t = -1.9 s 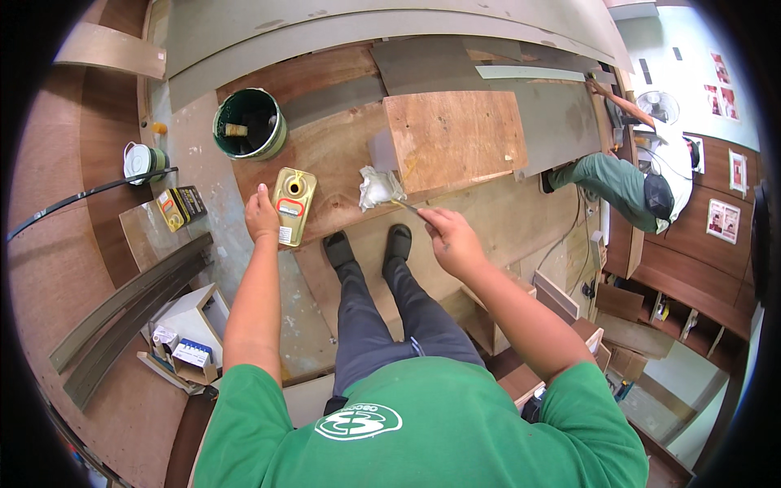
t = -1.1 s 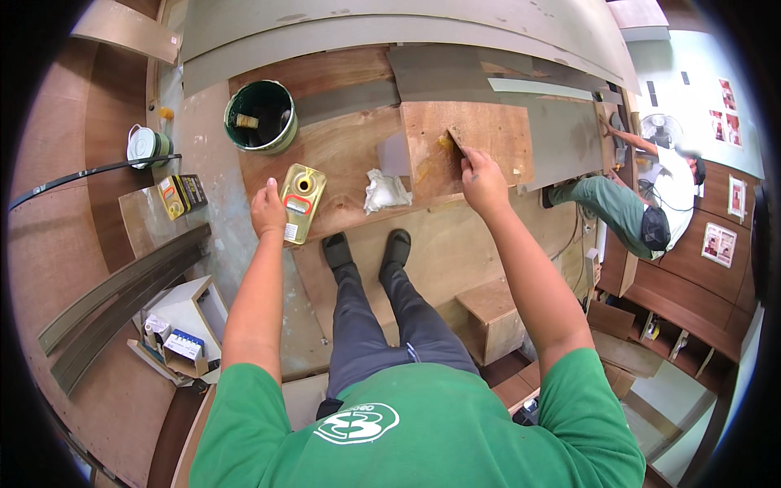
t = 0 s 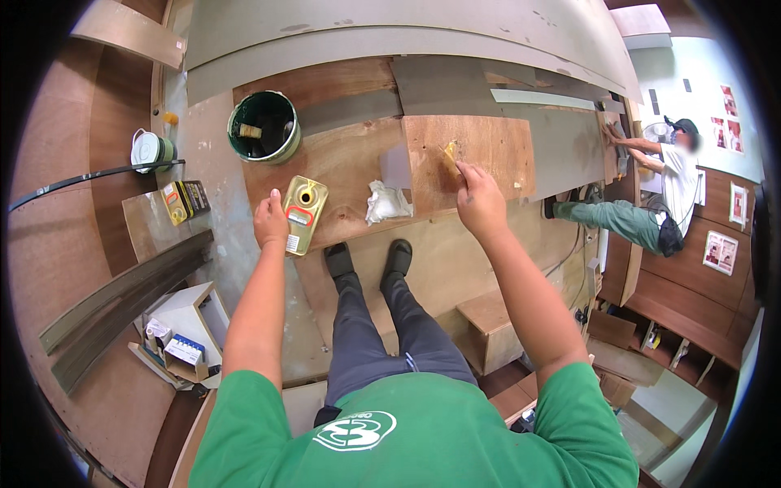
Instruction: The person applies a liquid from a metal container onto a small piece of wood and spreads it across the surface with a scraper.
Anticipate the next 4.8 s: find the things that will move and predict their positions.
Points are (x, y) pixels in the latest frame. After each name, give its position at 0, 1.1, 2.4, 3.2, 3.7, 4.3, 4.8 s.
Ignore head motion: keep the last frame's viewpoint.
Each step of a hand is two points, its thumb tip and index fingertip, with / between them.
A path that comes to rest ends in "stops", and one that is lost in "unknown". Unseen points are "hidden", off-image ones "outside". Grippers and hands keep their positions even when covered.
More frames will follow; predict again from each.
dark blue plastic scraper: (454, 162) (444, 154) (473, 131) (410, 159) (475, 131) (492, 148) (446, 107)
right hand: (464, 179)/(460, 164) (452, 167)/(449, 156) (475, 136)/(477, 140) (420, 156)/(419, 162) (473, 147)/(484, 134) (497, 135)/(493, 143) (444, 100)/(444, 106)

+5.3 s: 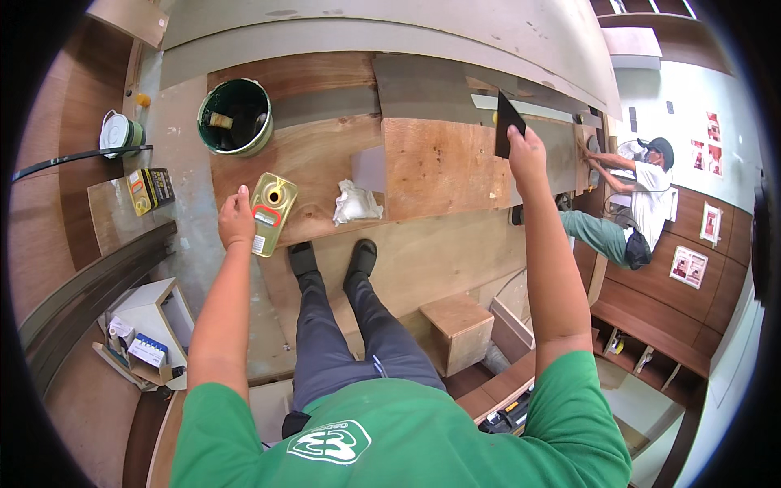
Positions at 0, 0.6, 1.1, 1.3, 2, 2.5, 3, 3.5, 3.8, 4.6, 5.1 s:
dark blue plastic scraper: (508, 124) (504, 182) (507, 151) (470, 131) (524, 142) (501, 160) (490, 142) (520, 138) (526, 147) (502, 137) (531, 175)
left hand: (244, 187)/(244, 198) (245, 186)/(245, 198) (253, 183)/(253, 195) (244, 186)/(243, 198) (235, 189)/(238, 192) (202, 202)/(209, 196) (195, 201)/(201, 196) unknown
right hand: (509, 129)/(501, 125) (507, 175)/(502, 178) (494, 137)/(495, 139) (471, 112)/(468, 116) (529, 152)/(526, 143) (517, 179)/(504, 161) (512, 149)/(489, 148) (541, 146)/(519, 143) (547, 160)/(530, 146) (528, 148)/(504, 141) (549, 186)/(535, 174)

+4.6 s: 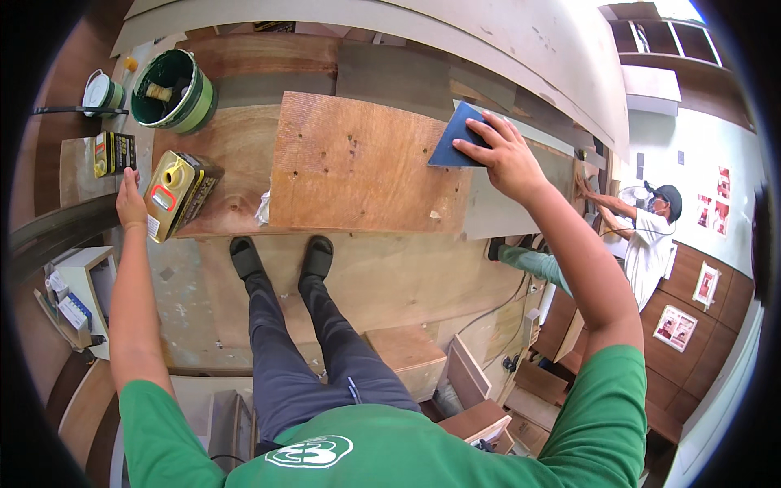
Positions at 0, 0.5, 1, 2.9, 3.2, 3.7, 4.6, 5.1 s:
dark blue plastic scraper: (460, 138) (496, 195) (450, 178) hidden (368, 205) (350, 203) (312, 198) (327, 210)
right hand: (495, 157)/(461, 143) (519, 213)/(501, 194) (461, 210)/(461, 183) (408, 260)/(407, 230) (386, 238)/(384, 205) (396, 191)/(397, 161) (336, 238)/(322, 198) (359, 238)/(328, 208)

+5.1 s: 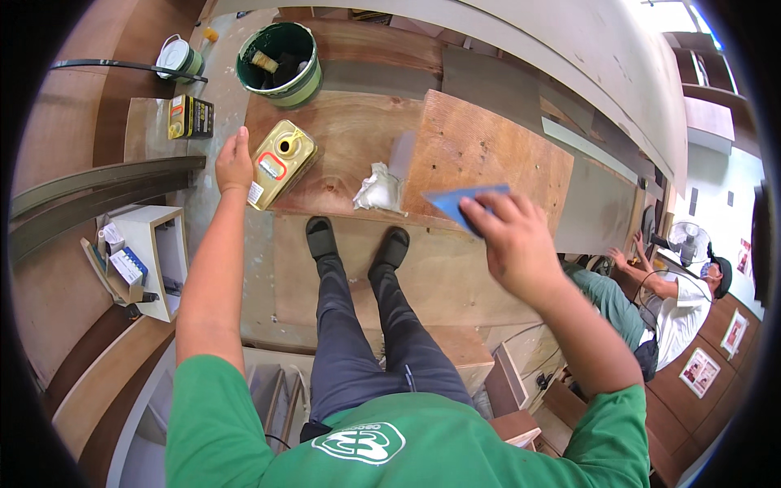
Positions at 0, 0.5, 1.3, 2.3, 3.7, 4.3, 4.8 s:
dark blue plastic scraper: (465, 206) (462, 192) (443, 182) (535, 169) (571, 199) (595, 182) (555, 243)
right hand: (489, 236)/(468, 204) (493, 221)/(460, 201) (476, 211)/(443, 201) (565, 195)/(538, 180) (588, 226)/(571, 210) (598, 199)/(596, 187) (560, 250)/(555, 245)

